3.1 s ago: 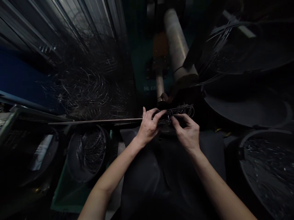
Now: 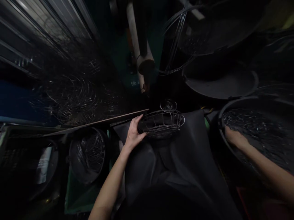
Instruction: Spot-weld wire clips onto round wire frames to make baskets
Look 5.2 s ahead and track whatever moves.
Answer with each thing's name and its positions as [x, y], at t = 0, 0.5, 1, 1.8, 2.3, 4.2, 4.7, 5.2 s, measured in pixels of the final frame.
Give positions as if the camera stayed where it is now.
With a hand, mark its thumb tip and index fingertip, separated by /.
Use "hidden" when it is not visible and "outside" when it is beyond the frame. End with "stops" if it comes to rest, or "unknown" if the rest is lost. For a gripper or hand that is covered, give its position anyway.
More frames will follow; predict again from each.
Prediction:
round wire basket frame: [161, 122] [155, 115] [160, 110] [159, 106] [157, 101] [158, 126] [159, 116] [163, 114]
left hand: [148, 131]/[142, 114] [139, 126]/[139, 111] [145, 118]/[150, 105] [147, 114]/[152, 104] [147, 110]/[150, 100] [145, 132]/[137, 113] [146, 124]/[143, 108] [149, 120]/[154, 107]

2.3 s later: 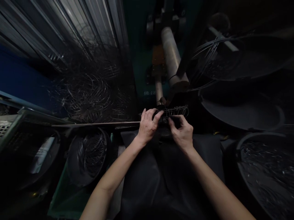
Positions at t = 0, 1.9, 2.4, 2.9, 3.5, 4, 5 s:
round wire basket frame: [168, 114] [164, 139] [168, 130] [172, 128] [170, 122] [170, 113] [167, 110]
small wire clip: hidden hidden hidden hidden [168, 120] [168, 113] [167, 109]
left hand: [156, 120]/[162, 111] [150, 142]/[145, 121] [153, 135]/[153, 118] [156, 131]/[164, 119] [155, 127]/[163, 116] [156, 122]/[164, 110] [156, 116]/[162, 106]

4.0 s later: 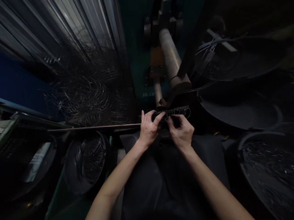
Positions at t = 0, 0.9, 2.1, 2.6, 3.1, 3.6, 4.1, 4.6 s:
round wire basket frame: [169, 114] [166, 112] [154, 138] [175, 141] [178, 136] [171, 129] [169, 118] [169, 114]
small wire clip: hidden hidden hidden hidden [186, 132] [173, 124] [170, 117] [169, 113]
left hand: [155, 123]/[163, 112] [156, 118]/[161, 108] [142, 145]/[136, 125] [157, 145]/[157, 126] [161, 140]/[170, 124] [157, 134]/[165, 120] [156, 124]/[163, 113] [155, 119]/[163, 109]

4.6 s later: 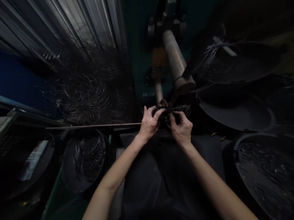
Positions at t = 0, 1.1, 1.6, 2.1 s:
round wire basket frame: [169, 114] [174, 139] [174, 141] [174, 130]
left hand: [155, 119]/[164, 109] [178, 138]/[192, 131] [162, 146]/[161, 127] [162, 134]/[166, 120]

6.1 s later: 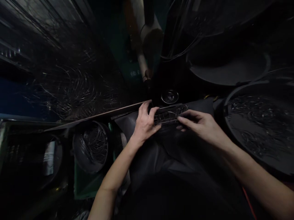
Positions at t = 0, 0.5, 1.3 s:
round wire basket frame: [169, 115] [164, 103] [163, 97]
left hand: [157, 121]/[158, 109] [155, 111]/[155, 99] [156, 107]/[155, 95]

